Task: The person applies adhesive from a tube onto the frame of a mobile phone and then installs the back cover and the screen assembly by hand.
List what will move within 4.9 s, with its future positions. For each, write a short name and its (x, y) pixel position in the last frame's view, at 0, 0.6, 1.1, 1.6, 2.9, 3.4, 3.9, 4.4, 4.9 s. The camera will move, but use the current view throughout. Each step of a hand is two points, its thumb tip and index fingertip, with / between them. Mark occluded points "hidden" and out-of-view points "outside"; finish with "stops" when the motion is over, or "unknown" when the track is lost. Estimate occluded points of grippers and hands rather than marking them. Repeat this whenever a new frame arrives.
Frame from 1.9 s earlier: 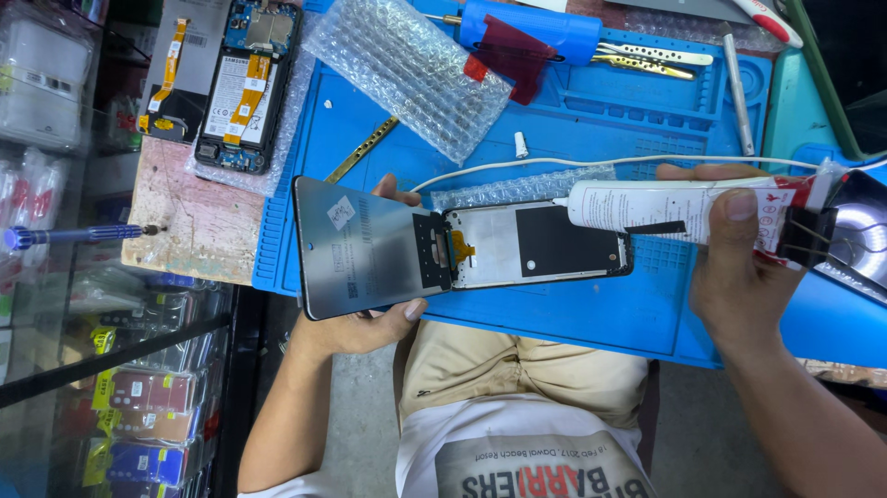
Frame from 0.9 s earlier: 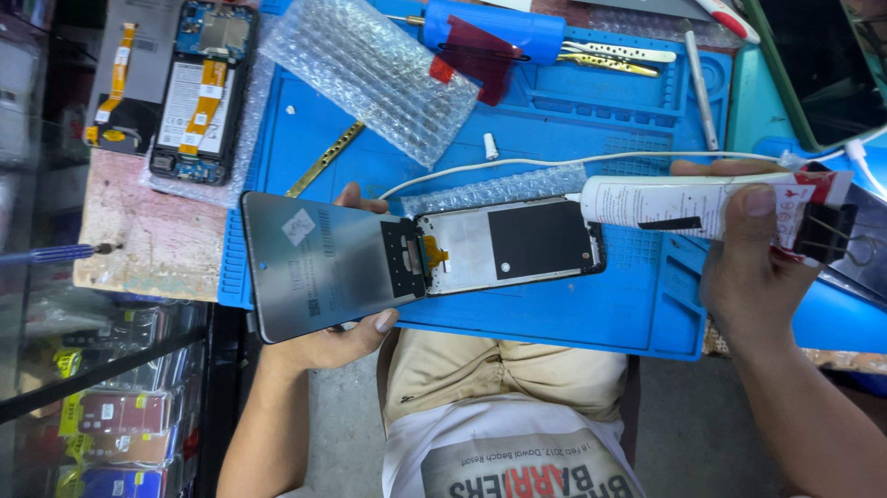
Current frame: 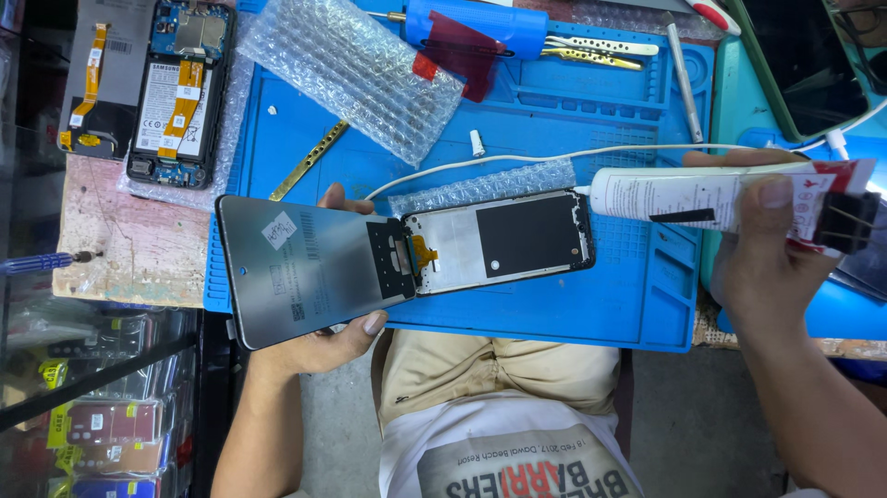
white and red glue tube: (723, 198) (723, 198) (724, 195) (728, 206) (544, 269) (542, 267) (541, 263) (541, 263) (554, 259)
phone screen assembly: (316, 268) (317, 263) (311, 261) (310, 262) (341, 254) (340, 256) (339, 256) stops
left hand: (383, 312)/(336, 193) (382, 311)/(339, 198) (381, 309)/(339, 195) (381, 310)/(333, 191) (388, 319)/(371, 233) (385, 320)/(369, 229) (384, 317)/(369, 229) (385, 317)/(368, 227) (385, 316)/(347, 207)
right hand: (762, 187)/(729, 175) (759, 185)/(724, 175) (765, 180)/(724, 171) (752, 190)/(732, 183) (571, 248)/(550, 240) (565, 246)/(543, 240) (564, 239)/(542, 225) (568, 238)/(546, 224) (577, 234)/(557, 227)

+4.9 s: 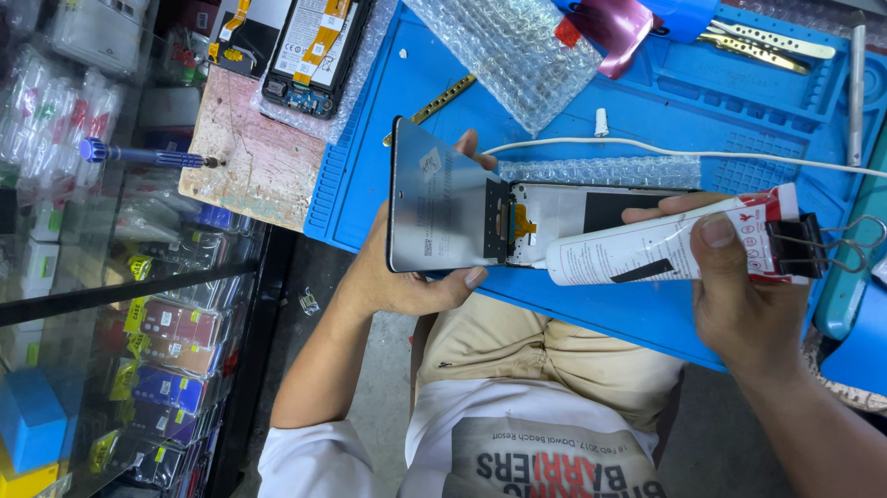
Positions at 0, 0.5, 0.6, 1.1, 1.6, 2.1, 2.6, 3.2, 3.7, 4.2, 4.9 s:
white and red glue tube: (668, 246) (700, 243) (707, 243) (734, 242) (778, 240) (815, 239) (855, 248) outside outside outside outside
phone screen assembly: (442, 205) (438, 204) (437, 203) (434, 206) (428, 202) (424, 202) (420, 207) (412, 205) (412, 206) (414, 206) (408, 199)
left hand: (478, 271)/(467, 154) (481, 268)/(462, 151) (481, 268)/(462, 150) (480, 264)/(461, 147) (478, 263)/(459, 141) (474, 263)/(457, 139) (479, 263)/(461, 140) (479, 260)/(460, 141) (478, 259)/(458, 143) (476, 261)/(462, 138) (472, 260)/(431, 127)
right hand: (708, 222)/(676, 214) (736, 220)/(700, 215) (740, 218)/(703, 215) (765, 212)/(727, 213) (817, 211)/(773, 215) (855, 207)/(813, 207) outside/(867, 208) outside outside outside outside

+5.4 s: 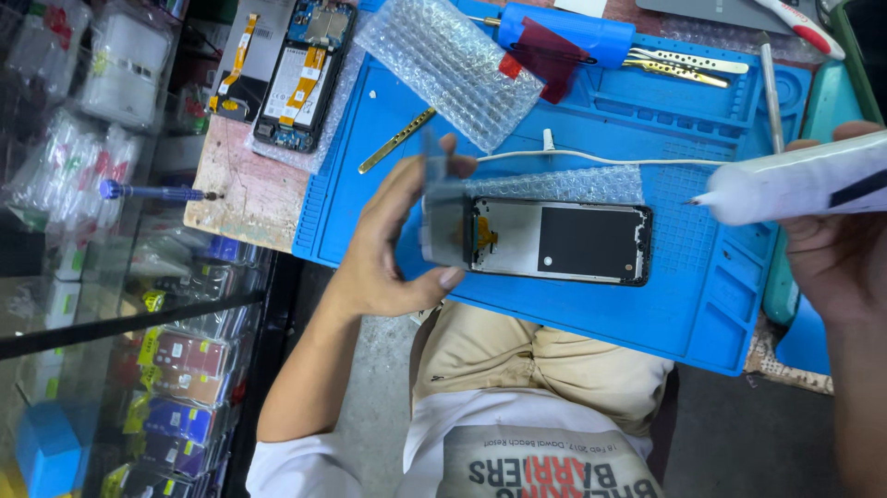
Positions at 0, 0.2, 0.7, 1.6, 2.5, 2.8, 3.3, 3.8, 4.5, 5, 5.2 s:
white and red glue tube: (818, 180) (860, 106) outside (583, 79) (589, 79) (592, 70) (592, 59) (590, 39) (604, 36) (610, 29) (611, 18)
phone screen assembly: (443, 208) (524, 209) (642, 235) (576, 187) (574, 186) (575, 184) (569, 184) stops
left hand: (459, 272)/(444, 148) (518, 285)/(505, 147) (639, 283)/(668, 181) (648, 254)/(659, 208) (649, 241)/(664, 205) (652, 237)/(660, 205) (648, 246)/(654, 216) (653, 256)/(657, 211) (661, 264)/(663, 219) (660, 260)/(662, 211) (661, 262)/(665, 205)
right hand: outside/(832, 159) outside/(834, 112) outside (482, 73)/(483, 71) (478, 77)/(475, 75) (477, 70)/(480, 66) (477, 61)/(479, 53) (478, 41)/(478, 36) (488, 34)/(488, 32) (501, 20)/(497, 21) (505, 11)/(500, 13)

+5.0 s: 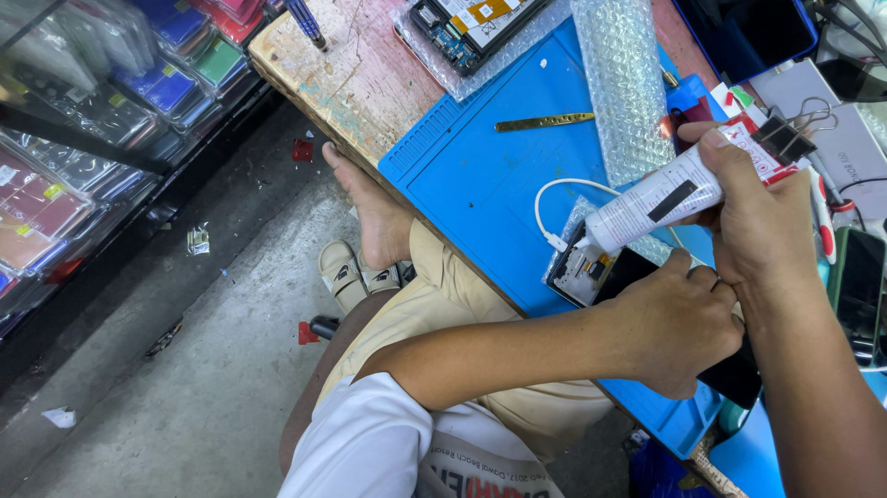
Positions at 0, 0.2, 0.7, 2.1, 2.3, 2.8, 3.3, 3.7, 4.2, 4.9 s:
white and red glue tube: (679, 188) (684, 182) (691, 174) (670, 223) (698, 243) stops
phone screen assembly: (632, 273) (632, 273) (630, 274) (661, 261) (654, 264) (687, 310) (654, 320) (628, 322) (605, 318) (608, 312)
left hand: (676, 370)/(698, 335) (675, 371)/(702, 331) (676, 369)/(706, 324) (626, 323)/(699, 219) (624, 325)/(683, 213) (618, 335)/(690, 238) (630, 309)/(677, 252) (567, 274)/(593, 243) (560, 275)/(589, 243) (559, 276)/(589, 243)
right hand: (711, 139)/(688, 135) (716, 135)/(692, 132) (729, 128)/(702, 128) (721, 235)/(774, 213) (809, 304)/(883, 238) (715, 366)/(775, 274) (654, 379)/(693, 315) (638, 385)/(673, 326) (608, 382)/(637, 332) (617, 371)/(643, 328)

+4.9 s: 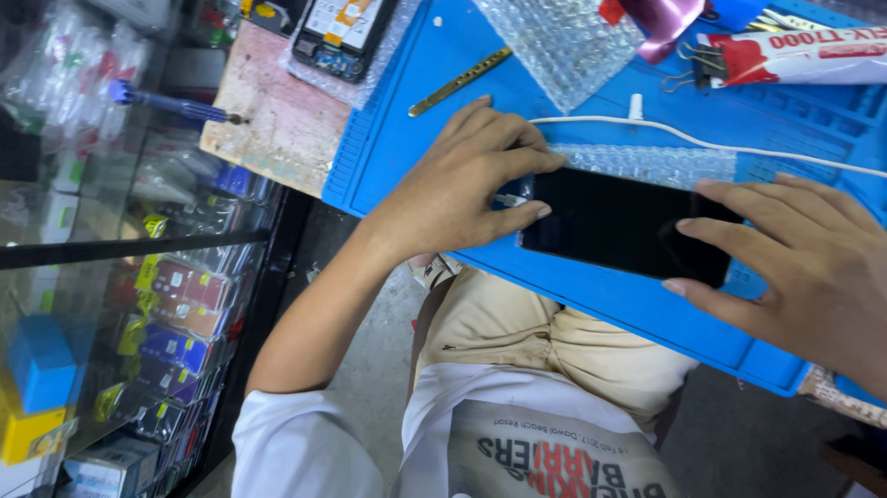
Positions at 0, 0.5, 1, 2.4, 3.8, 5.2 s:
white and red glue tube: (804, 57) (804, 57) outside (830, 11) (821, 47) (847, 3)
phone screen assembly: (631, 225) (634, 214) (638, 202) (638, 202) (638, 202) (636, 236)
small white glue cap: (635, 107) (635, 107) hidden outside outside outside
left hand: (540, 216)/(561, 164) (548, 207)/(569, 151) (669, 64)/(648, 40) outside outside (569, 244)/(600, 177)
right hand: (678, 286)/(697, 224) (692, 256)/(701, 217) (882, 42)/outside (777, 40)/outside (757, 75)/outside (669, 268)/(708, 189)

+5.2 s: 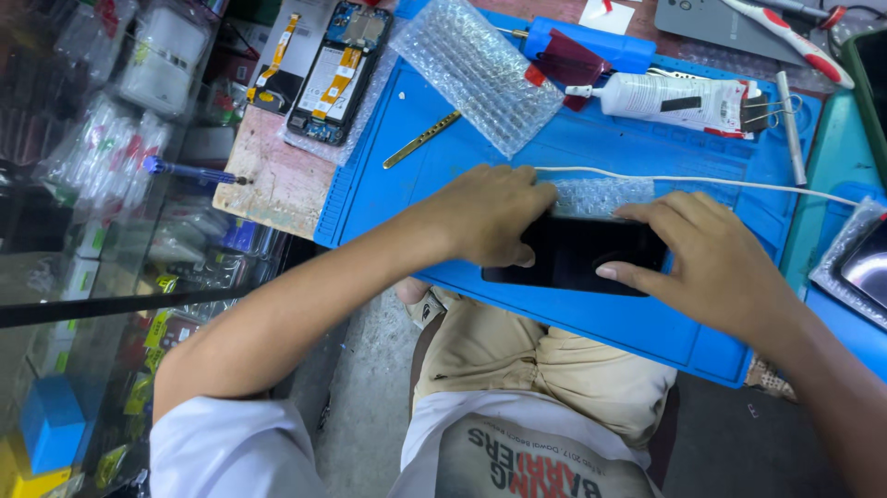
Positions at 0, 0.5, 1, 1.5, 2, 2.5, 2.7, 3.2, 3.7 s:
phone screen assembly: (575, 255) (679, 0) (610, 107) (568, 173) (570, 181) (580, 186) (583, 185) (591, 180) (365, 17)
phone body frame: (575, 257) (679, 5) (609, 111) (567, 177) (570, 183) (580, 190) (583, 189) (591, 184) (365, 21)
white charging cable: (679, 178) (742, 160) (741, 163) (741, 163) (741, 163) (741, 163) (741, 163) (741, 163) (760, 158)
left hand: (524, 265)/(543, 211) (632, 129)/(651, 97) (606, 176)/(617, 125) (561, 133)/(560, 100) (572, 142)/(571, 112) (589, 145)/(590, 118) (588, 141)/(596, 116) (590, 151)/(592, 98) (364, 9)/outside
right hand: (601, 276)/(622, 212) outside/(858, 57) (634, 189)/(620, 170) (603, 241)/(639, 171) (606, 246)/(640, 169) (607, 250)/(645, 175) (609, 249)/(648, 174) (612, 243)/(654, 170) (694, 208)/(679, 175)

